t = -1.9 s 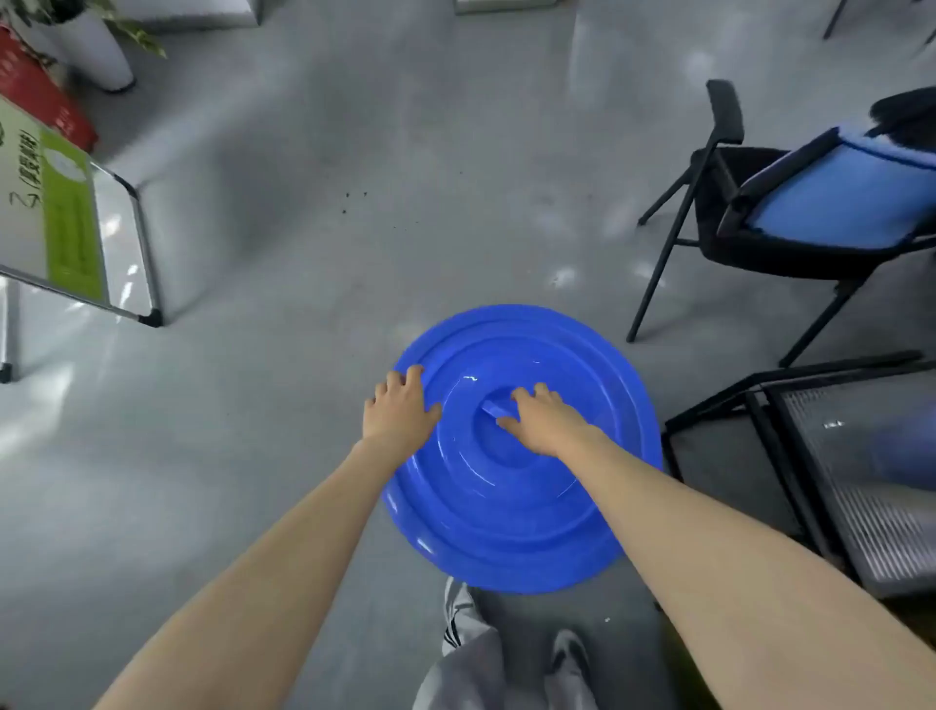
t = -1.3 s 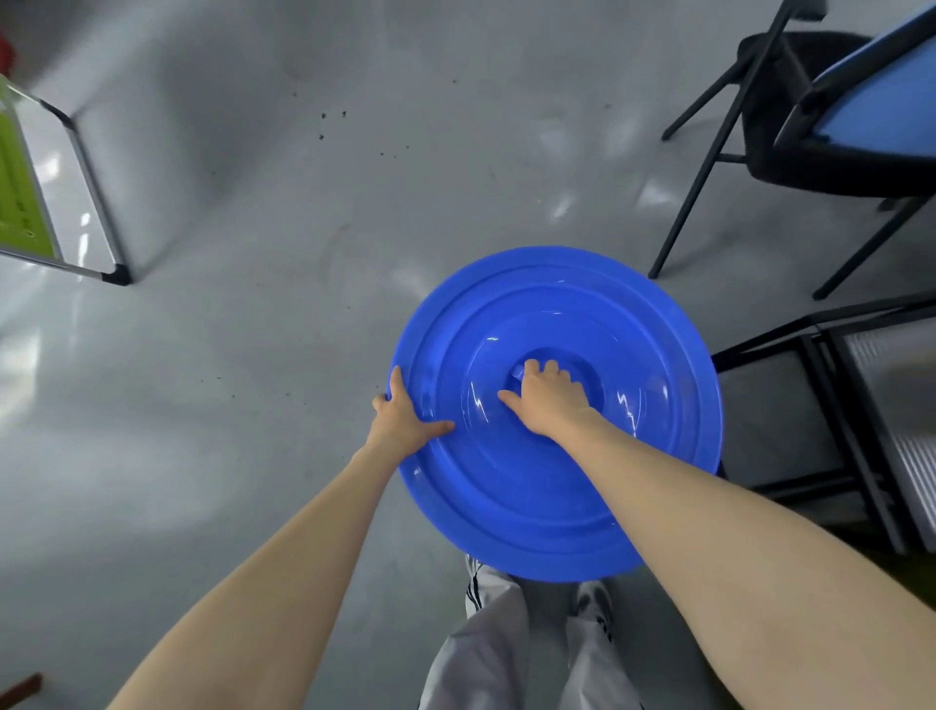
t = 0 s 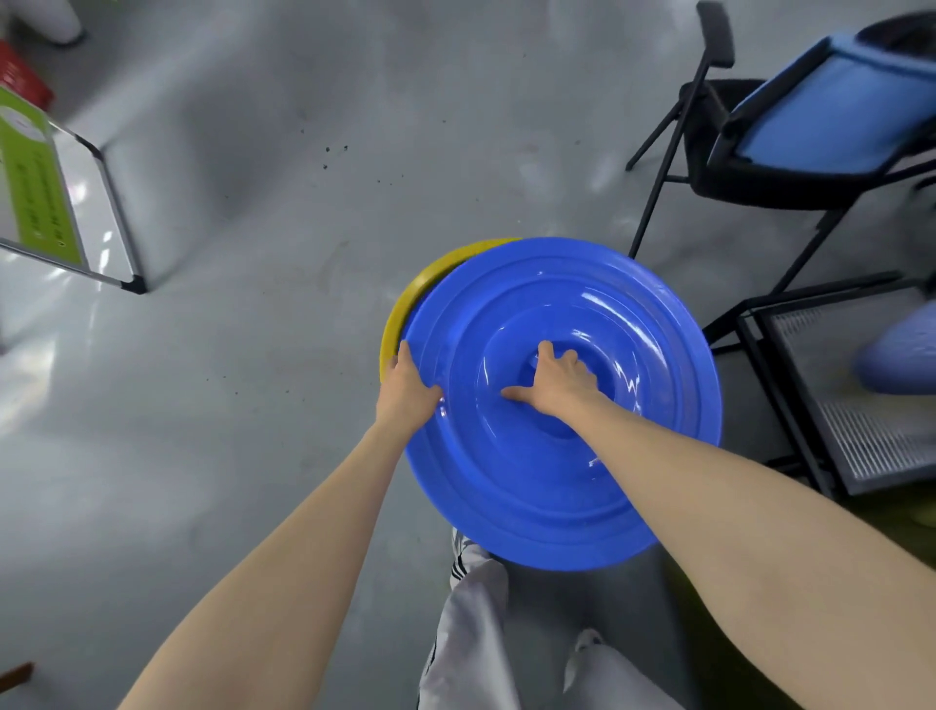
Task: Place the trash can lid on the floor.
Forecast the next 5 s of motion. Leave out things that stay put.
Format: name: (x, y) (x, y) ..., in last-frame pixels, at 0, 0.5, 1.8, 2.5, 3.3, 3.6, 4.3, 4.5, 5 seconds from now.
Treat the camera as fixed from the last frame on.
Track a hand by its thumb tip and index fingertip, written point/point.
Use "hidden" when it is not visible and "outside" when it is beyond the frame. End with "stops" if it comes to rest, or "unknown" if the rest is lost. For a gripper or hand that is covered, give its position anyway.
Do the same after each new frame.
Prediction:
round blue trash can lid: (559, 397) (634, 499) (604, 547) (575, 520) (562, 508) (565, 513) (556, 524) stops
left hand: (437, 387)/(406, 343) (514, 515)/(473, 464) (532, 599)/(518, 559) (515, 563)/(502, 533) (511, 552)/(495, 525) (519, 563)/(501, 534) (604, 605)/(589, 563) (628, 608)/(613, 563) (763, 655)/(772, 572)
right hand: (503, 391)/(547, 346) (599, 506)/(622, 460) (607, 575)/(602, 569) (577, 538)/(574, 532) (559, 536)/(557, 514) (571, 541)/(569, 519) (631, 560)/(641, 523) (659, 565)/(669, 523) (830, 658)/(893, 606)

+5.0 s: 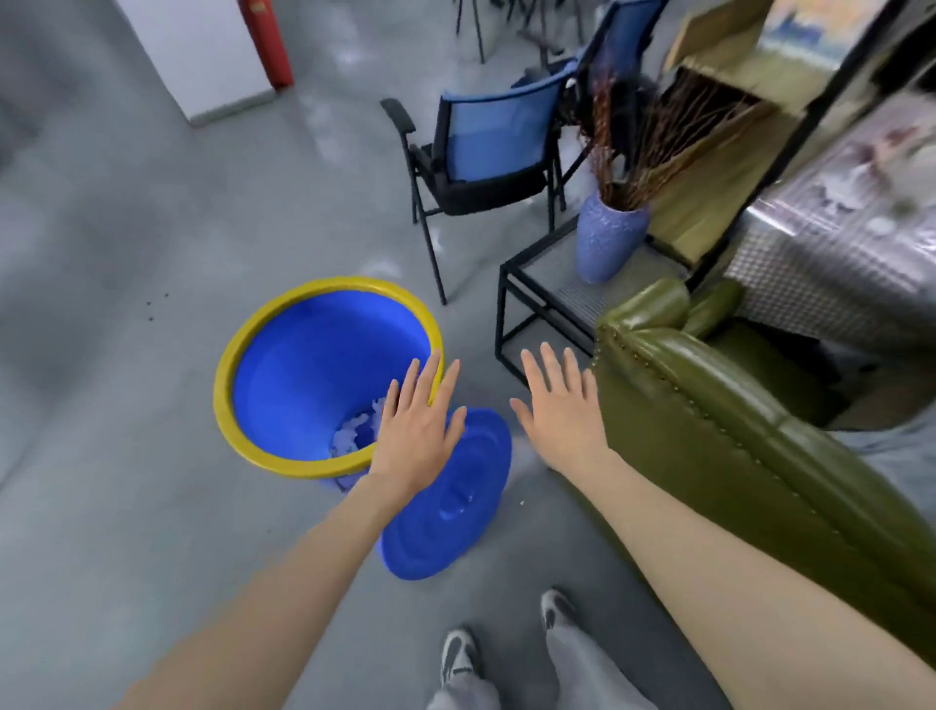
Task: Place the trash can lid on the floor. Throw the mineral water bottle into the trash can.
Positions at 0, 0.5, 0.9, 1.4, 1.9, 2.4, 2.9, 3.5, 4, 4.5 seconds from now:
left hand: (459, 409)/(448, 363) (634, 443)/(647, 380) outside outside unknown
right hand: (516, 401)/(532, 354) (715, 468)/(770, 417) outside unknown

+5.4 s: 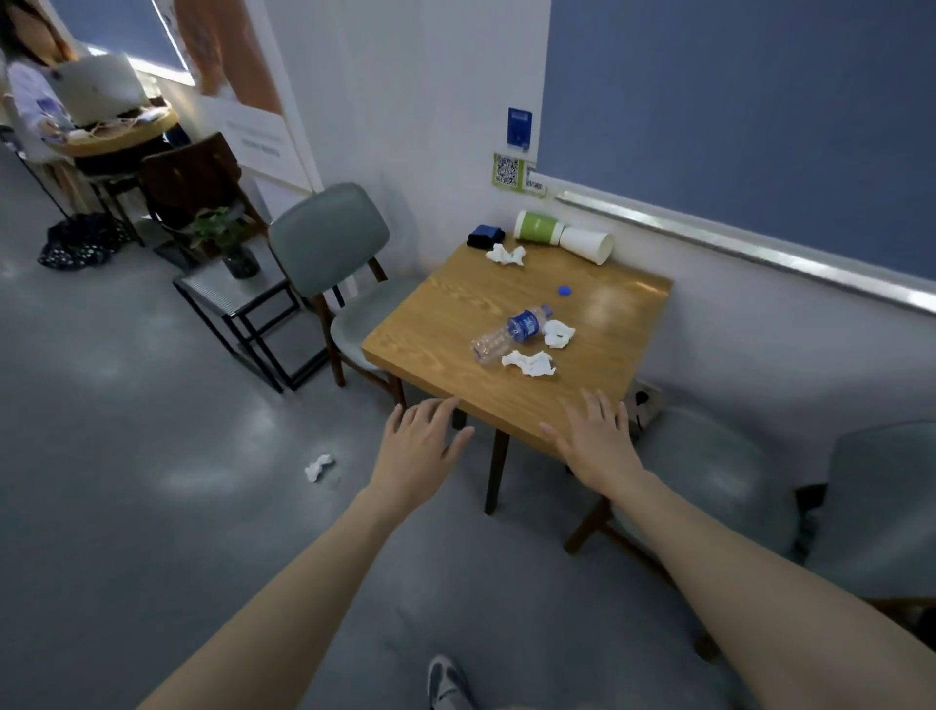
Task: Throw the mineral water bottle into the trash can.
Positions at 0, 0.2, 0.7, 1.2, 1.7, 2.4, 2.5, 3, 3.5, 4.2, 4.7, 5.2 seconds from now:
clear plastic water bottle with blue label: (510, 334) (510, 334) (510, 334) (510, 334) (505, 324) (513, 263) (515, 258) (515, 266) (516, 266) (507, 263) stops
small blue bottle cap: (565, 290) (565, 290) (565, 290) (565, 290) (565, 290) (565, 290) (565, 290) (563, 289) (549, 312) (546, 262) (549, 268) (552, 268)
left hand: (467, 426)/(453, 398) (448, 391)/(440, 366) (456, 331)/(454, 314) (498, 320)/(499, 306) (504, 327)/(499, 306) (513, 270)/(509, 250) (517, 265)/(513, 245) (522, 272)/(520, 250) (512, 274)/(512, 253) (498, 270)/(502, 246) stops
right hand: (546, 421)/(565, 400) (522, 398)/(544, 377) (515, 350)/(534, 343) (539, 338)/(536, 331) (528, 321)/(520, 309) (548, 294)/(553, 287) (552, 293)/(557, 281) (561, 297)/(555, 277) (546, 305)/(550, 302) (544, 254)/(544, 251) (544, 247)/(545, 256) (553, 251)/(555, 258)

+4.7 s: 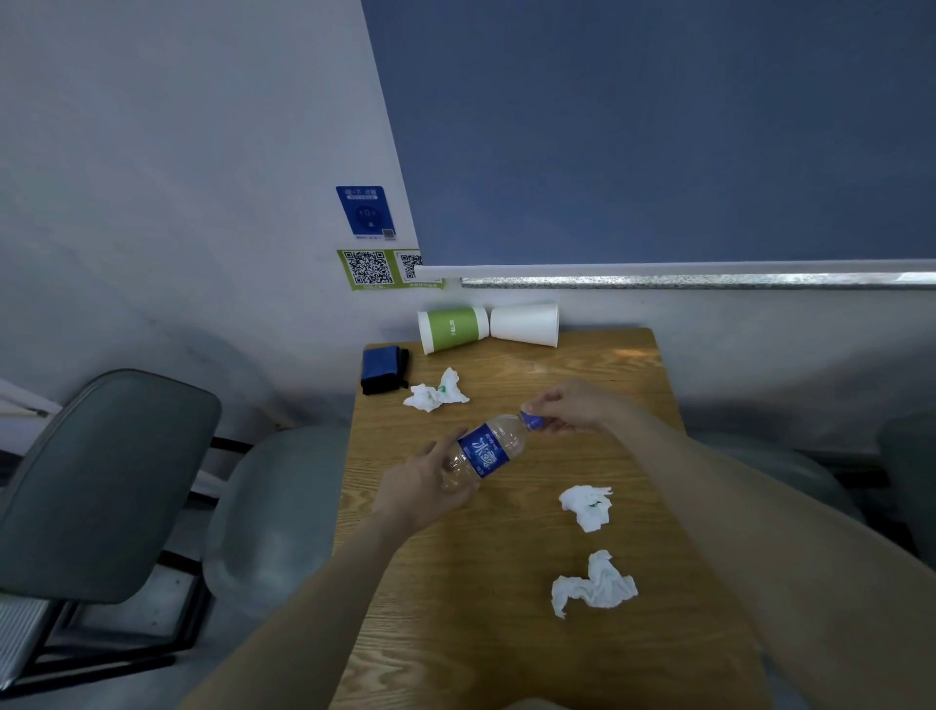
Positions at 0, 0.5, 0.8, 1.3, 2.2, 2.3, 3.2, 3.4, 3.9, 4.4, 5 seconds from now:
clear plastic water bottle with blue label: (480, 452) (487, 451) (489, 451) (487, 462) (490, 460) (488, 456) (500, 460) (503, 460) (514, 471) (598, 533) outside
small blue bottle cap: (535, 420) (543, 423) (545, 428) (542, 433) (552, 452) (546, 446) (549, 443) (551, 428) (576, 442) (688, 544) outside
left hand: (480, 486)/(462, 423) (485, 484)/(467, 428) (474, 479)/(467, 427) (478, 500)/(468, 439) (463, 487)/(465, 434) (465, 483)/(463, 432) (483, 485)/(474, 441) (494, 490)/(476, 450) (487, 471)/(467, 462) (541, 493)/(535, 517) (819, 707)/outside
right hand: (524, 407)/(525, 412) (542, 409)/(551, 419) (545, 416)/(546, 433) (546, 409)/(552, 437) (549, 454)/(557, 467) (545, 435)/(549, 458) (542, 417)/(542, 455) (527, 417)/(523, 440) (536, 434)/(540, 439) (642, 519)/(642, 531) outside

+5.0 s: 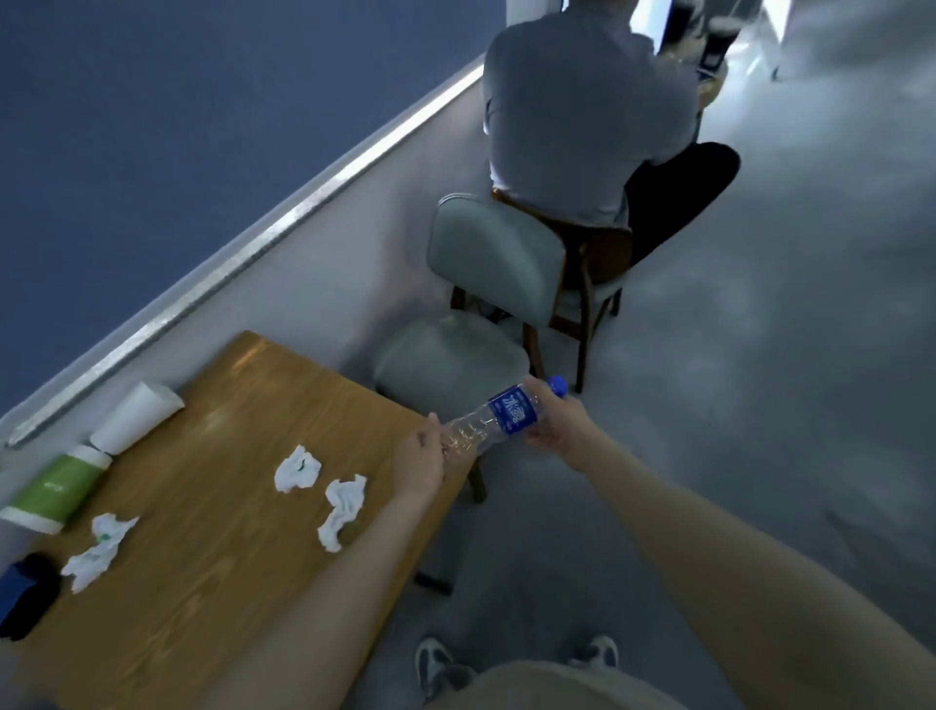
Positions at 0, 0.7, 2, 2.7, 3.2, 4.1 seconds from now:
clear plastic water bottle with blue label: (497, 419) (786, 365) outside outside outside outside
small blue bottle cap: (557, 386) (872, 355) outside outside outside outside
left hand: (432, 415)/(452, 444) (729, 335)/(725, 367) outside outside outside outside
right hand: (522, 382)/(526, 399) (837, 334)/(818, 354) outside outside outside outside

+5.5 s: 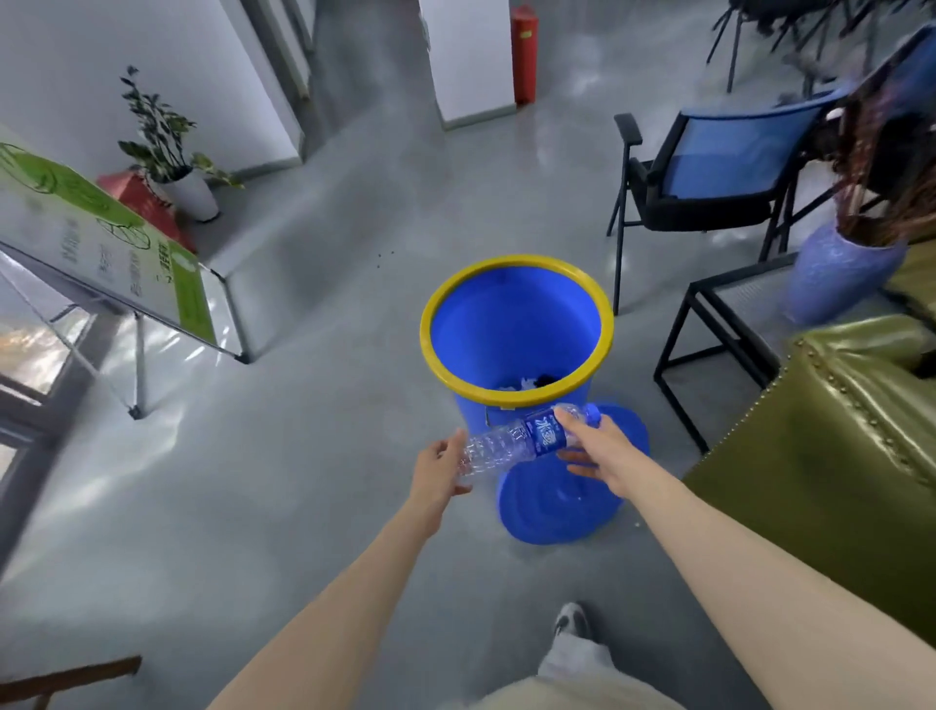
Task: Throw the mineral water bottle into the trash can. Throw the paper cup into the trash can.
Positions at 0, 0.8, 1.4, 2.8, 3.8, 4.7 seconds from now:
clear plastic water bottle with blue label: (526, 439) (512, 321) (508, 348) (521, 423) stops
small blue bottle cap: (591, 416) (560, 315) (544, 350) (549, 427) hidden hidden
left hand: (463, 432)/(470, 449) (475, 309)/(466, 323) (481, 334)/(475, 340) (496, 410)/(501, 407) (513, 354)/(514, 354) (598, 269)/(607, 272)
right hand: (555, 408)/(558, 419) (539, 307)/(550, 320) (529, 346)/(544, 355) (545, 433)/(542, 436) (538, 370)/(549, 381) (640, 318)/(636, 338)

